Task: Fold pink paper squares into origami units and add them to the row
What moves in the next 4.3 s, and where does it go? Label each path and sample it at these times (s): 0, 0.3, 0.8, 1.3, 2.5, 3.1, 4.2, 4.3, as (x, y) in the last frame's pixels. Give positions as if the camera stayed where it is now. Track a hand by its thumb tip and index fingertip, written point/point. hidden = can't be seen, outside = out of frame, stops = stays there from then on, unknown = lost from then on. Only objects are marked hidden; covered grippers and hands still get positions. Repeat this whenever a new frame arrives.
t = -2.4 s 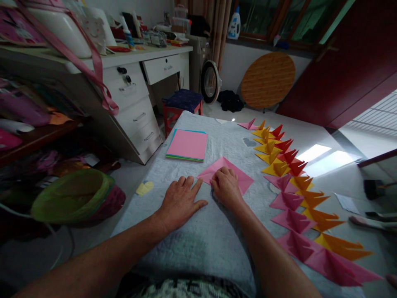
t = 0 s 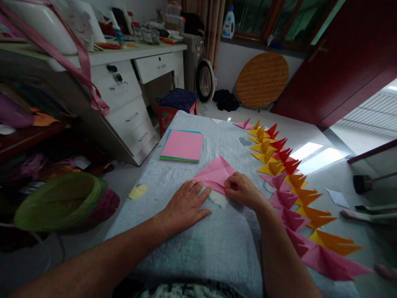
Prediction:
left hand: (210, 212)/(211, 189) (210, 211)/(211, 189) (209, 212)/(212, 189) (210, 211)/(213, 189) (203, 203)/(201, 186) (202, 202)/(198, 185) (199, 198)/(199, 181) (201, 197)/(205, 178)
right hand: (228, 190)/(228, 192) (228, 190)/(228, 192) (229, 182)/(229, 186) (230, 181)/(230, 185) (206, 199)/(201, 185) (229, 206)/(223, 194) (232, 185)/(231, 188) (231, 184)/(230, 188)

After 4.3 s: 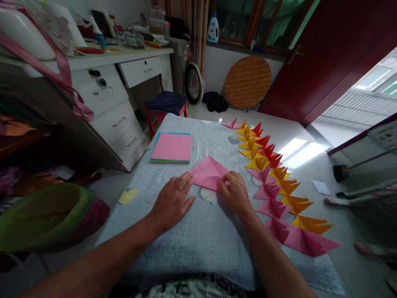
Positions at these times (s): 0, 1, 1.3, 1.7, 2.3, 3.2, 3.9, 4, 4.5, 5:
left hand: (192, 196)/(196, 177) (188, 180)/(195, 184) (187, 193)/(201, 179) (192, 189)/(193, 191) (192, 184)/(193, 186) (188, 182)/(188, 185) (188, 180)/(187, 183) (189, 180)/(189, 181) (209, 207)/(212, 193) (211, 214)/(205, 188)
right hand: (220, 181)/(220, 184) (224, 191)/(219, 190) (212, 191)/(211, 195) (209, 196)/(206, 200) (206, 198)/(203, 200) (214, 187)/(217, 193) (216, 183)/(219, 190) stops

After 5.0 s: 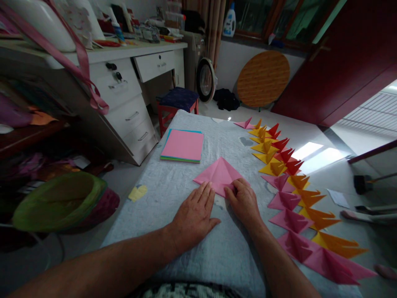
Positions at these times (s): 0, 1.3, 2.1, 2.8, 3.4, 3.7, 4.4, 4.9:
left hand: (221, 219)/(216, 191) (221, 224)/(211, 190) (221, 225)/(214, 190) (219, 220)/(210, 186) (218, 218)/(208, 188) (217, 218)/(210, 187) (218, 218)/(211, 188) (217, 219)/(217, 192)

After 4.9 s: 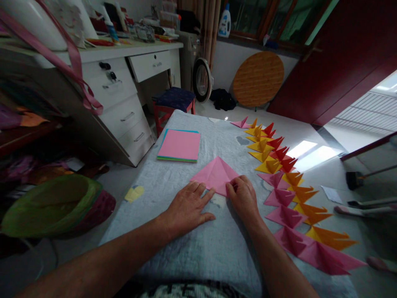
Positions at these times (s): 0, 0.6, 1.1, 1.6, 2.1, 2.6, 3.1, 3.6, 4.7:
left hand: (214, 217)/(214, 190) (214, 216)/(212, 188) (213, 215)/(216, 190) (214, 215)/(213, 188) (214, 214)/(213, 189) (210, 210)/(207, 191) (208, 207)/(201, 191) (206, 207)/(198, 191) (208, 197)/(217, 197)
right hand: (229, 183)/(229, 189) (234, 183)/(234, 186) (221, 196)/(214, 195) (216, 205)/(211, 192) (215, 199)/(212, 198) (215, 200)/(213, 198) (212, 199)/(204, 187) (229, 215)/(225, 200) (219, 201)/(218, 200)

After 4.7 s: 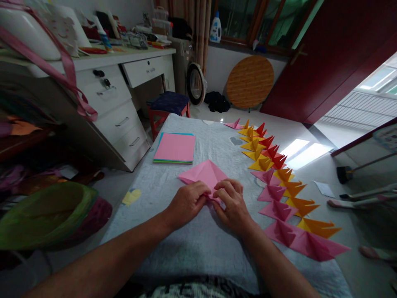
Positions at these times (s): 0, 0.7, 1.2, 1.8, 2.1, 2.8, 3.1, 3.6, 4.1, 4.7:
left hand: (204, 196)/(212, 196) (194, 189)/(201, 193) (203, 197)/(210, 194) (190, 189)/(191, 193) (189, 186)/(189, 189) (188, 187)/(187, 191) (188, 193)/(188, 192) (187, 186)/(186, 191) (202, 196)/(202, 198) (206, 211)/(207, 195)
right hand: (215, 199)/(213, 198) (230, 197)/(222, 196) (220, 198)/(214, 198) (218, 194)/(215, 198) (220, 189)/(222, 197) (213, 195)/(214, 201) (215, 190)/(217, 197) stops

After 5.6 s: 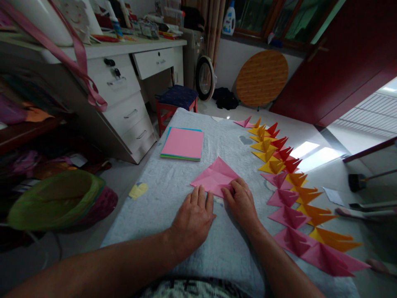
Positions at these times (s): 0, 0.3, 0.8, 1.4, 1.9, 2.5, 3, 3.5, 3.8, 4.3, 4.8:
left hand: (212, 213)/(211, 193) (218, 218)/(211, 194) (220, 220)/(212, 195) (220, 219)/(211, 194) (219, 219)/(212, 193) (217, 218)/(212, 192) (218, 218)/(212, 194) (217, 217)/(208, 194) (213, 219)/(206, 194) (208, 219)/(202, 192) (192, 204)/(194, 198)
right hand: (225, 187)/(227, 194) (227, 186)/(228, 193) (229, 185)/(230, 191) (224, 195)/(218, 195) (216, 199)/(211, 198) (217, 201)/(212, 196) (215, 201)/(211, 199) (215, 201)/(209, 192) stops

